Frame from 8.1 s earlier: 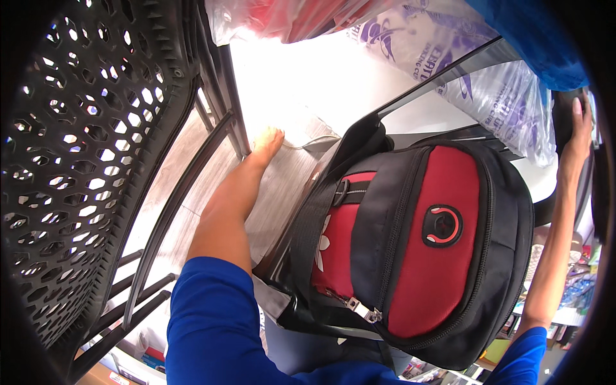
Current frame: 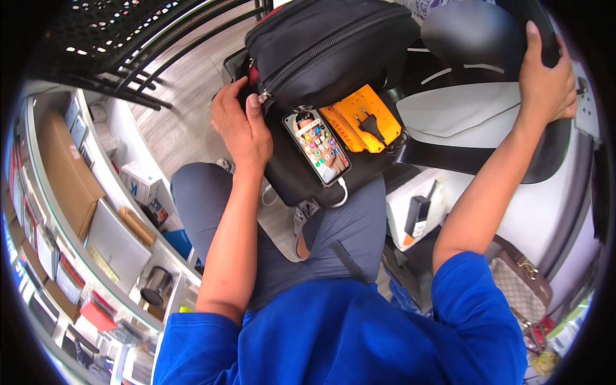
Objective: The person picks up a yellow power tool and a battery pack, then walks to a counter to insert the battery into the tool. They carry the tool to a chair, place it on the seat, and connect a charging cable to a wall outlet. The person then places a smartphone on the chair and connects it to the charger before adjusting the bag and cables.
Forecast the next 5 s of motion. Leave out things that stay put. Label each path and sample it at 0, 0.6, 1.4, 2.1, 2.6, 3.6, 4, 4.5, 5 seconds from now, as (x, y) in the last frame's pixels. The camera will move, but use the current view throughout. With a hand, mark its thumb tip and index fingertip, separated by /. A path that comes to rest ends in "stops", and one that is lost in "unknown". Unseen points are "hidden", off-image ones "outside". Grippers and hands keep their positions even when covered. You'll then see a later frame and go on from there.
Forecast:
smartphone: (317, 145) (317, 145) (317, 145) (317, 145) (317, 145) (316, 141) (300, 139) (287, 153) (156, 218)
black power cord with plug: (371, 126) (371, 126) (390, 147) (446, 172) (430, 175) (420, 174) (423, 182) (410, 183) (398, 185)
left hand: (255, 97)/(242, 80) (215, 166)/(216, 171) (286, 290)/(285, 283) (371, 224)/(367, 215) (395, 176)/(395, 179) (338, 162)/(289, 142) (324, 161)/(276, 139) (304, 180)/(255, 164) (194, 226)/(158, 228)

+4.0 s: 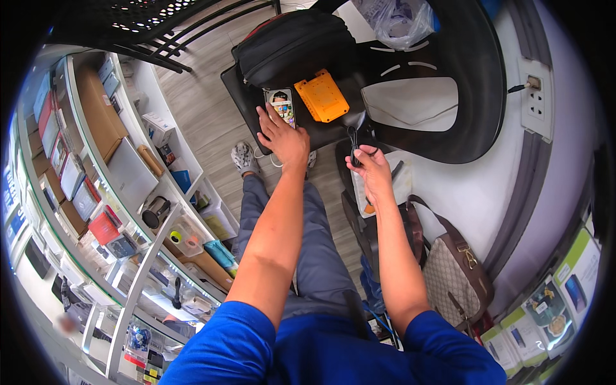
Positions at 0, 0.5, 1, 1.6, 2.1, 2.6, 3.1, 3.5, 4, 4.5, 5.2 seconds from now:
smartphone: (280, 108) (269, 116) (174, 148) (106, 81) (131, 77) (132, 79) (116, 127) (131, 167) (134, 174) (129, 172) (129, 172)
black power cord with plug: (354, 147) (346, 147) (338, 148) (336, 152) (336, 144) (336, 145) (321, 143) (318, 148) (325, 145) (338, 143) (354, 136)
left hand: (300, 127)/(265, 106) (281, 138)/(247, 122) (197, 158)/(170, 159) (127, 94)/(96, 85) (148, 98)/(118, 83) (152, 89)/(126, 92) (131, 130)/(118, 140) (140, 158)/(132, 180) (144, 165)/(136, 189) (168, 163)/(158, 154) (344, 142)/(341, 144)
right hand: (357, 150)/(360, 147) (353, 150)/(355, 146) (348, 147)/(352, 144) (345, 156)/(349, 153) (338, 149)/(343, 147) (343, 153)/(348, 152) (341, 140)/(347, 140) (340, 145)/(347, 144) (345, 145)/(351, 144) (347, 147)/(351, 145) (353, 148)/(352, 142)

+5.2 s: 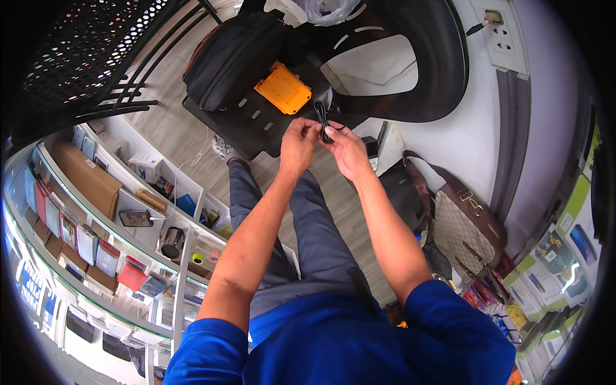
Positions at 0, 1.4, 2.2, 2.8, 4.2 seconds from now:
black power cord with plug: (322, 121) (323, 136) (314, 136) (316, 137) (314, 142)
left hand: (318, 126)/(316, 128) (314, 137)/(321, 143) (309, 145)/(304, 143) (307, 142)/(311, 145) (311, 145)/(309, 140)
right hand: (329, 129)/(326, 123) (323, 139)/(324, 135) (322, 137)/(322, 135) (325, 138)/(324, 136) (321, 140)/(319, 138)

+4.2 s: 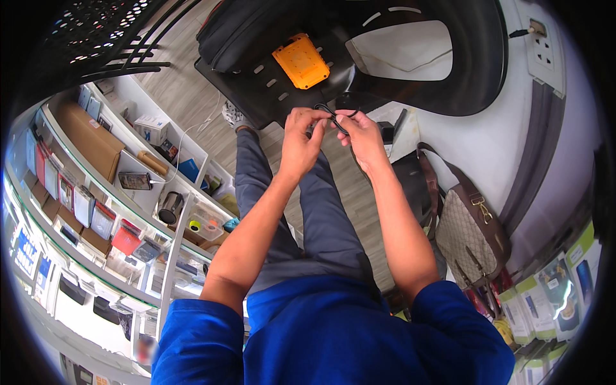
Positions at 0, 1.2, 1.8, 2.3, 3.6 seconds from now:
black power cord with plug: (330, 118) (335, 127) (339, 124) (339, 124) (336, 133)
left hand: (326, 121)/(326, 116) (327, 133)/(328, 137) (325, 125)/(329, 133) (332, 131)/(335, 136) (328, 130)/(327, 130)
right hand: (338, 117)/(335, 115) (337, 132)/(338, 127) (342, 130)/(341, 123) (341, 130)/(340, 121) (333, 129)/(329, 126)

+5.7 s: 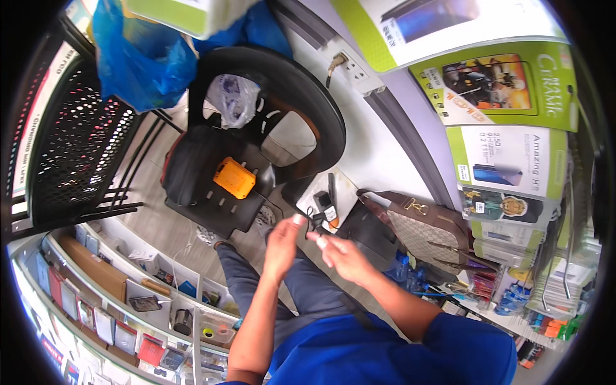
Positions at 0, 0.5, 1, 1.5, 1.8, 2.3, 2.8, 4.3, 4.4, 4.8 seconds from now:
black power cord with plug: (310, 220) (303, 213) (324, 139) (300, 121) (297, 118) (290, 120) stops
left hand: (297, 220)/(300, 226) (299, 225)/(306, 217) (193, 279)/(202, 269) (143, 301)/(153, 290) (151, 304)/(159, 295) (161, 306)/(166, 297) (175, 288)/(179, 283) (282, 298)/(282, 297) (286, 298)/(286, 297) (291, 304)/(292, 303)
right hand: (319, 240)/(309, 243) (309, 230)/(298, 229) (349, 129)/(344, 131) (342, 81)/(335, 87) (343, 80)/(336, 89) (342, 74)/(338, 81) (340, 137)/(333, 146) (279, 192)/(279, 184) (271, 187)/(270, 178) (243, 171)/(243, 156)

